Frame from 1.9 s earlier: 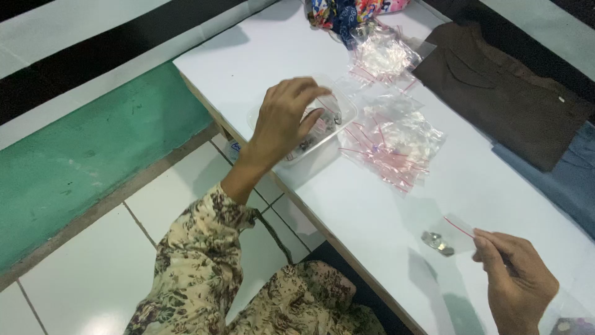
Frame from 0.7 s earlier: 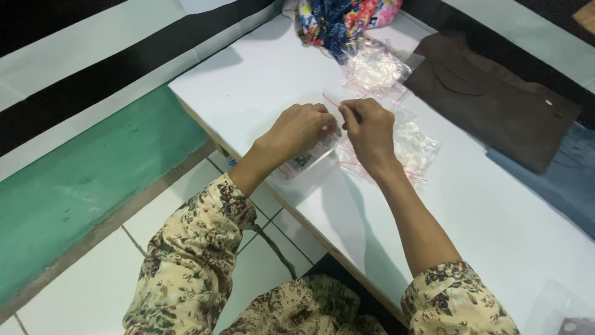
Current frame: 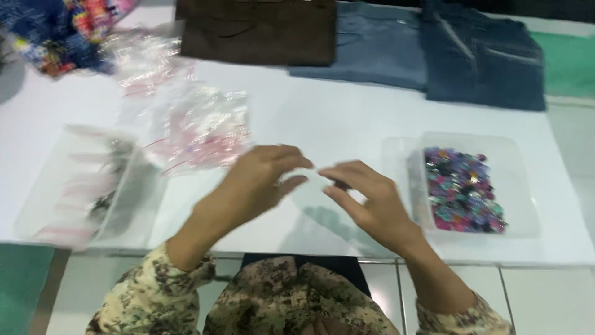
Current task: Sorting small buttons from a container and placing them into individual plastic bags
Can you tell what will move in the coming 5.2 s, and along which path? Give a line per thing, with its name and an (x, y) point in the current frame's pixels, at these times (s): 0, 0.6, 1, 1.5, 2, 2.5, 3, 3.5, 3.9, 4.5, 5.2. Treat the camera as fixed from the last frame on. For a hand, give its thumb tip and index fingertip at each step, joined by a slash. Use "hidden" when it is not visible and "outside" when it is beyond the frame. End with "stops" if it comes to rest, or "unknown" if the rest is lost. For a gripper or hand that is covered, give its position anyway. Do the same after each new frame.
small gray button: hidden hidden hidden hidden (450, 166) (363, 172) (339, 167) (334, 167) stops
small gray button: hidden hidden hidden hidden (459, 168) (384, 193) (347, 177) (345, 174) stops
left hand: (307, 180)/(312, 169) (428, 153)/(433, 167) (429, 160)/(437, 160) (432, 159)/(439, 159) (444, 166)/(451, 166) (361, 171)/(364, 171) (334, 167)/(337, 164) (361, 152)/(366, 149) (430, 194)/(432, 200) (425, 190)/(431, 204) (445, 169)/(448, 181)
right hand: (325, 192)/(318, 171) (483, 175)/(472, 166) (462, 170)/(453, 161) (464, 172)/(458, 168) (467, 171)/(461, 171) (394, 200)/(394, 194) (352, 178)/(351, 179) (381, 224)/(382, 206) (485, 197)/(481, 186) (464, 196)/(459, 190) (484, 185)/(476, 180)

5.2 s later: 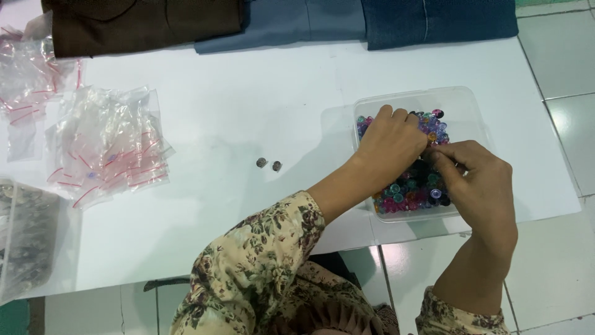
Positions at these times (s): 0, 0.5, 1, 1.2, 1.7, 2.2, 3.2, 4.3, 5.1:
small gray button: hidden hidden hidden hidden (371, 172) (314, 184) hidden (265, 175) (265, 175)
small gray button: hidden hidden hidden hidden hidden (362, 190) hidden (278, 175) (278, 175)
left hand: (400, 137)/(403, 151) (401, 136)/(402, 147) (403, 135)/(401, 148) (412, 138)/(403, 137) (367, 165)/(360, 169) (305, 181)/(305, 185) (268, 172)/(271, 164) (374, 222)/(367, 210) (365, 146)/(377, 149)
right hand: (437, 156)/(429, 150) (442, 156)/(431, 144) (440, 155)/(427, 146) (430, 166)/(422, 155) (382, 185)/(381, 177) (363, 195)/(357, 184) (285, 200)/(279, 188) (391, 202)/(373, 183) (424, 170)/(413, 180)

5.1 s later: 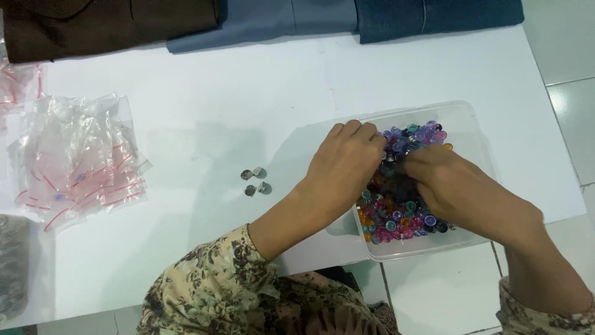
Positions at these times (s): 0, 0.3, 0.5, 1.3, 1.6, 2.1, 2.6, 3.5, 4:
small gray button: hidden hidden hidden hidden hidden (401, 171) (343, 212) (253, 206) hidden
small gray button: hidden hidden hidden hidden hidden hidden (382, 219) (255, 211) hidden
left hand: (359, 153)/(371, 156) (359, 153)/(372, 157) (365, 155)/(378, 154) (397, 166)/(394, 159) (393, 171)/(389, 168) (392, 174)/(386, 175) (334, 214)/(333, 213) (246, 208)/(244, 204) (290, 197)/(290, 186)
right hand: (422, 178)/(411, 189) (435, 186)/(408, 185) (416, 160)/(396, 150) (408, 158)/(395, 164) (413, 165)/(403, 161) (415, 204)/(415, 198) (390, 222)/(381, 212) (258, 205)/(254, 200) (302, 263)/(296, 242)

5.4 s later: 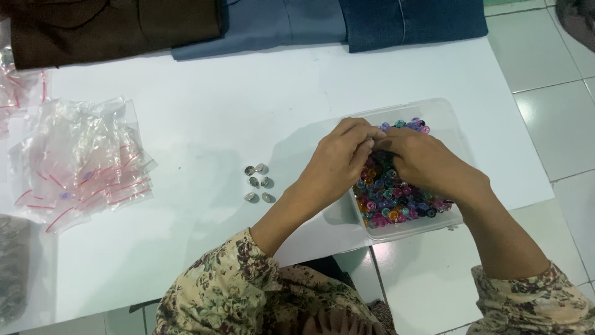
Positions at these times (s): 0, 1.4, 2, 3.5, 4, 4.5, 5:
small gray button: hidden hidden hidden (271, 215) (266, 211) (261, 207) (261, 207)
left hand: (372, 142)/(382, 133) (378, 169)/(387, 152) (385, 169)/(388, 158) (246, 220)/(243, 216) (253, 215)/(253, 202) (386, 180)/(397, 177) (377, 164)/(387, 163)
right hand: (393, 156)/(376, 150) (389, 152)/(386, 158) (391, 155)/(382, 168) (269, 221)/(268, 214) (281, 247)/(276, 226) (412, 190)/(403, 179) (401, 184)/(397, 178)

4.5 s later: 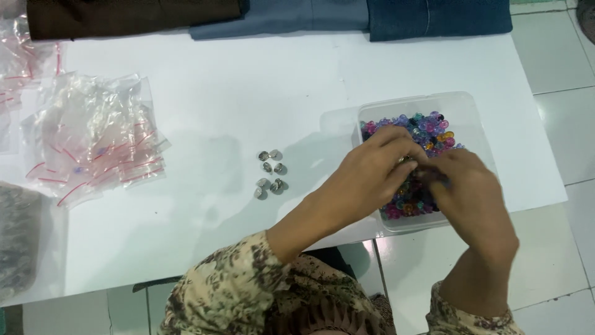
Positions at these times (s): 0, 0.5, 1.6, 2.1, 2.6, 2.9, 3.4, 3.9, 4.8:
small gray button: hidden (414, 150) (411, 152) (409, 151) (404, 163) (275, 139) (263, 142) hidden hidden
small gray button: hidden hidden hidden hidden hidden (324, 170) (265, 143) hidden hidden
left hand: (411, 163)/(422, 160) (399, 147)/(410, 148) (407, 153)/(408, 152) (406, 154)/(407, 151) (399, 165)/(403, 160) (274, 141)/(278, 132) (261, 140)/(260, 135) (187, 150)/(185, 137) (77, 163)/(68, 156)
right hand: (432, 177)/(422, 167) (420, 171)/(416, 164) (424, 165)/(411, 157) (419, 159)/(412, 155) (418, 149)/(415, 146) (328, 168)/(325, 165) (265, 139)/(270, 139) (206, 145)/(205, 137) (93, 119)/(90, 119)

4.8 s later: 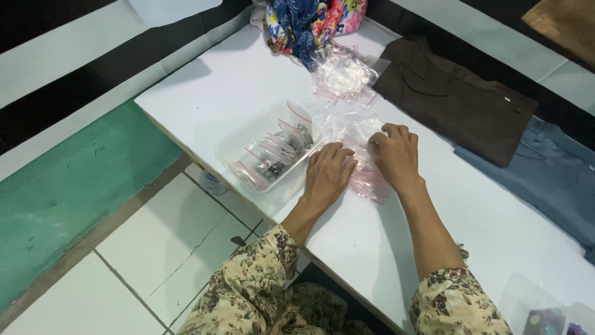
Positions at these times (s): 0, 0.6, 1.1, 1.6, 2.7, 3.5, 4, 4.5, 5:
small gray button: hidden hidden hidden (471, 254) (471, 254) (471, 254) (474, 254) (470, 236) (500, 229)
clear zip bag with red seal: hidden (372, 137) (409, 164) (495, 213) (477, 220) (477, 216) (469, 211) (466, 214) (469, 225)
left hand: (356, 162)/(352, 153) (357, 169)/(355, 160) (365, 172)/(361, 160) (489, 209)/(484, 204) (474, 237)/(494, 205) (483, 232)/(498, 203) (475, 226)/(485, 197) (473, 229)/(484, 201) (473, 240)/(488, 212)
right hand: (374, 146)/(372, 144) (378, 150)/(377, 142) (427, 175)/(424, 174) (508, 226)/(517, 216) (473, 227)/(477, 233) (524, 239)/(527, 233) (478, 240)/(479, 232) (471, 241)/(470, 233) (501, 230)/(506, 223)

